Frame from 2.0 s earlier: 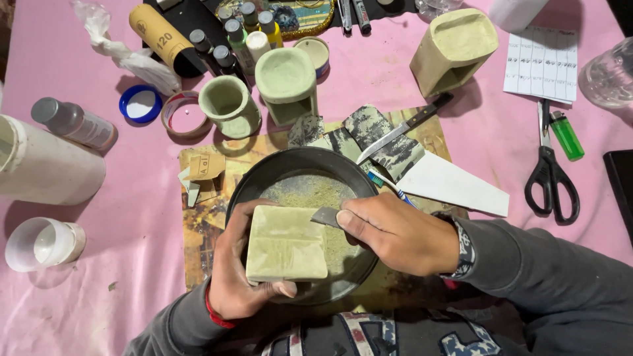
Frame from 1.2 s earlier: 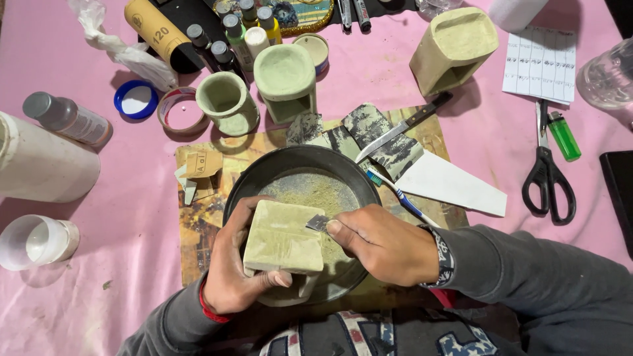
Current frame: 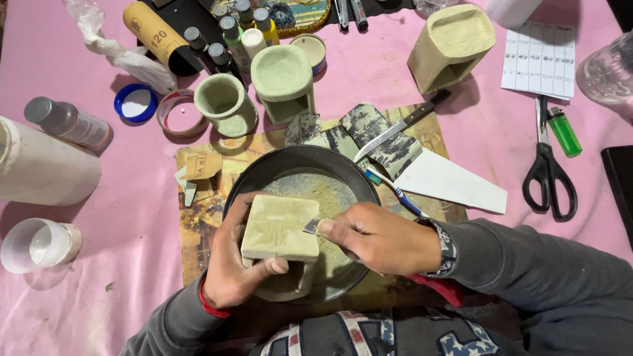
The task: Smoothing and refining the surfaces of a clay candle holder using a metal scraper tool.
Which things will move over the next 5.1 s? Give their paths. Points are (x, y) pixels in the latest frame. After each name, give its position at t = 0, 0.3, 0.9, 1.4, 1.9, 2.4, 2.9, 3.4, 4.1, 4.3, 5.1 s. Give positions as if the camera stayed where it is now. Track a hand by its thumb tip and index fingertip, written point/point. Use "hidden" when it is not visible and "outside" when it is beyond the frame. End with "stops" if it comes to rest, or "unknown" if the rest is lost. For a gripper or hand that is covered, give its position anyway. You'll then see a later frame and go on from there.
metal scraper with red handle: (314, 227) (315, 216) (316, 224) (316, 223) (317, 212) (317, 225) (318, 230) (316, 231) (315, 233) (316, 225) (318, 222)
left hand: (285, 270)/(271, 200) (285, 267)/(274, 200) (287, 271)/(273, 200) (297, 267)/(261, 197) (309, 268)/(256, 197) (308, 272)/(265, 200) (313, 280)/(271, 204) (314, 278)/(274, 205) (316, 277)/(276, 202) (316, 273)/(275, 200) (312, 270)/(268, 196)
right hand: (322, 227)/(357, 252) (325, 222)/(360, 241) (330, 234)/(346, 237) (328, 232)/(346, 239) (328, 209)/(349, 225) (326, 226)/(346, 240) (328, 232)/(349, 247) (325, 234)/(346, 250) (322, 237)/(349, 253) (326, 225)/(351, 243) (330, 226)/(349, 239)

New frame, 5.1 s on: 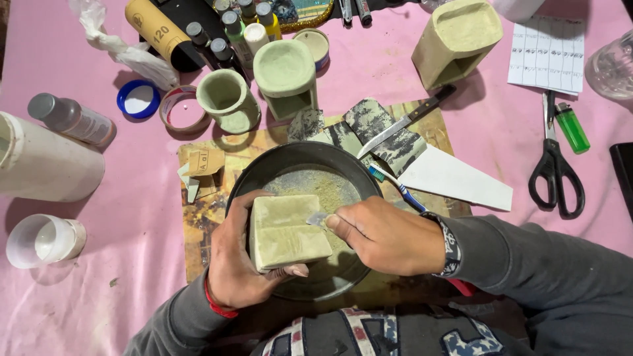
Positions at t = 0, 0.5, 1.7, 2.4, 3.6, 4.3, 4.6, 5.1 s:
metal scraper with red handle: (318, 221) (319, 221) (317, 223) (315, 219) (320, 202) (323, 197) (318, 211) (322, 200)
left hand: (312, 269)/(269, 194) (313, 269)/(271, 195) (316, 272)/(273, 195) (316, 259)/(268, 194) (315, 266)/(269, 200) (306, 279)/(272, 202) (308, 281)/(273, 201) (302, 275)/(262, 193)
right hand: (331, 224)/(350, 238) (331, 225)/(348, 237) (328, 226)/(348, 241) (326, 224)/(350, 242) (327, 213)/(349, 213) (335, 203)/(350, 206) (333, 220)/(342, 223) (337, 208)/(352, 217)

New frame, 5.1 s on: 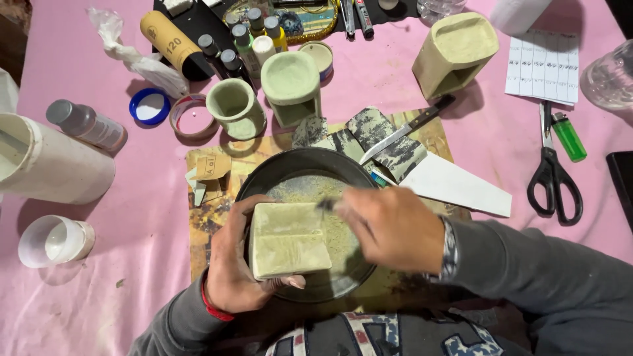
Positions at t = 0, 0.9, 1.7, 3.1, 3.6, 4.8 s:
square clay candle holder: (289, 240) (285, 249) (285, 256) (288, 248) (290, 248) (306, 227)
metal scraper with red handle: (327, 206) (320, 229) (320, 215) (320, 235) (319, 210) (364, 204)
left hand: (308, 280)/(270, 199) (292, 289)/(271, 204) (257, 253)/(289, 204) (276, 256)/(281, 201) (276, 255)/(275, 201) (264, 218)/(289, 181)
right hand: (343, 214)/(358, 223) (331, 236)/(343, 234) (332, 224)/(346, 231) (332, 240)/(345, 274) (330, 219)/(337, 227) (339, 240)/(318, 184)

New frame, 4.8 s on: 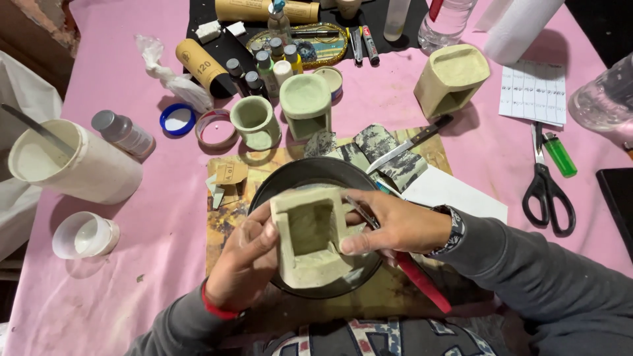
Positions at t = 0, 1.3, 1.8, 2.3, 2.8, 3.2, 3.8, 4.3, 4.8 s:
square clay candle holder: (313, 237) (308, 232) (300, 246) stops
metal scraper with red handle: (368, 218) (357, 222) (349, 237) (340, 236) (339, 219) (330, 248) (326, 243) (339, 203) (333, 220)
left hand: (275, 227)/(298, 195) (267, 212)/(317, 207) (262, 221)/(321, 216) (265, 221)/(329, 225) (265, 221)/(328, 221) (262, 219)/(325, 221) (260, 222)/(327, 228) (262, 223)/(332, 223) (261, 224)/(323, 224)
right hand: (344, 249)/(325, 198) (368, 229)/(376, 237) (361, 249)/(371, 247) (346, 240)/(356, 241) (351, 232)/(355, 237) (344, 257)/(344, 252) (341, 252)/(342, 247) (350, 211)/(357, 220) (345, 229)/(358, 235)

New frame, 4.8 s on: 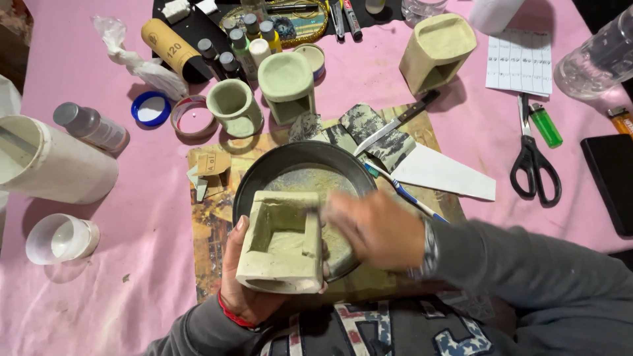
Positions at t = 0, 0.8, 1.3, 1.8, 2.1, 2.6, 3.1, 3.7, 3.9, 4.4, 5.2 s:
square clay candle holder: (281, 242) (280, 235) (278, 234) (278, 235) (275, 231) (270, 236) (278, 229) stops
metal scraper with red handle: (315, 211) (324, 227) (327, 197) (320, 207) (320, 218) (313, 225) (313, 202) (306, 232) (308, 220) (309, 224) (310, 235)
left hand: (239, 218)/(304, 215) (246, 222)/(281, 211) (243, 217)/(277, 208) (242, 216)/(278, 207) (235, 212)/(281, 205) (228, 210)/(301, 207) (238, 205)/(309, 206) (236, 205)/(290, 196) stops
right hand: (328, 219)/(342, 224) (332, 234)/(352, 231) (337, 205)/(350, 210) (327, 217)/(345, 220) (323, 228)/(336, 228) (324, 236)/(326, 238) (322, 214)/(333, 216) (319, 241)/(328, 244) (320, 231)/(332, 232) (320, 233)/(328, 235) (318, 243)/(313, 240)

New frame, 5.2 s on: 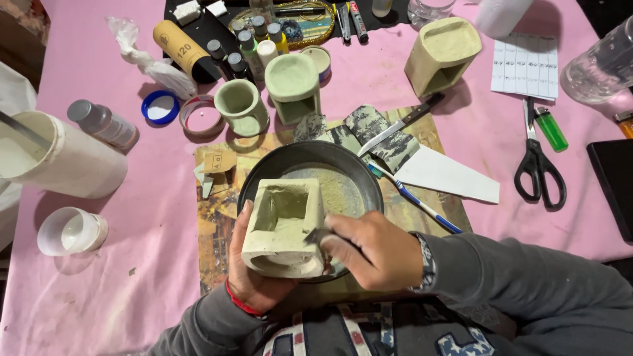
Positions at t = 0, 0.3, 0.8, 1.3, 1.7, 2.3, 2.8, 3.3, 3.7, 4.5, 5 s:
square clay candle holder: (284, 227) (280, 223) (281, 225) (276, 232) (278, 235) (277, 237) (278, 234) (280, 235) (279, 227) (278, 209) (251, 210)
metal scraper with red handle: (316, 236) (316, 234) (324, 202) (322, 213) (328, 227) (322, 232) (324, 205) (343, 180) (346, 208) (359, 202) (364, 178)
left hand: (244, 204)/(299, 198) (239, 207)/(282, 197) (249, 209)/(282, 200) (270, 222)/(284, 192) (272, 225)/(287, 202) (265, 223)/(289, 212) (258, 218)/(293, 210) (248, 210)/(287, 208) (233, 186)/(295, 198) (290, 298)/(253, 174) (240, 227)/(275, 168)
right hand: (325, 244)/(319, 241) (329, 240)/(340, 238) (336, 210)/(353, 214) (333, 221)/(348, 215) (347, 231)/(347, 223) (344, 239)/(347, 237) (329, 215)/(344, 208) (344, 207)/(358, 196) (334, 254)/(304, 162) (330, 246)/(329, 148) (342, 230)/(332, 180)

